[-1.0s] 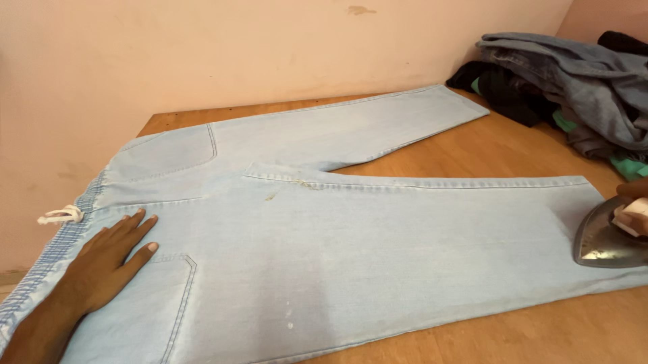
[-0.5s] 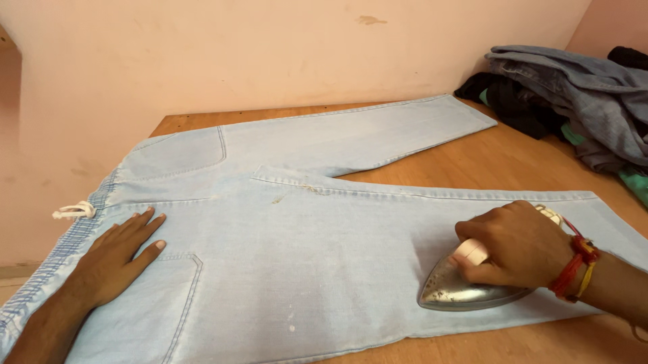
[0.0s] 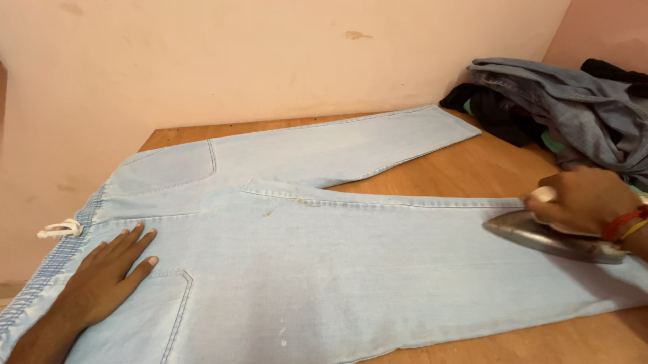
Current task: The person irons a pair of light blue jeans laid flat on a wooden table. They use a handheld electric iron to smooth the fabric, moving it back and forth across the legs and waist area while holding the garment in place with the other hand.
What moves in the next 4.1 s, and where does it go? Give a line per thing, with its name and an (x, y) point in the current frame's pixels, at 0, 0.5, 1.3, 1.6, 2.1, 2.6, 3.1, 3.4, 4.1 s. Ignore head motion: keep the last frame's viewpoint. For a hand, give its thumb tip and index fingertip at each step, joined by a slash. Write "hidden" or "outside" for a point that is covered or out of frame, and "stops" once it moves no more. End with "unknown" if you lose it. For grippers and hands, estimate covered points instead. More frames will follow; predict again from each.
metal electric iron with white handle: (555, 233) (350, 268) (460, 247) (462, 256) (272, 248) (364, 291) (376, 266) (266, 248) (508, 271)
right hand: (527, 203)/(544, 205) (309, 248)/(351, 243) (429, 229)/(438, 219) (431, 241)/(440, 223) (239, 221)/(261, 212) (339, 269)/(357, 249) (347, 255)/(354, 232) (235, 222)/(255, 209) (482, 254)/(478, 224)

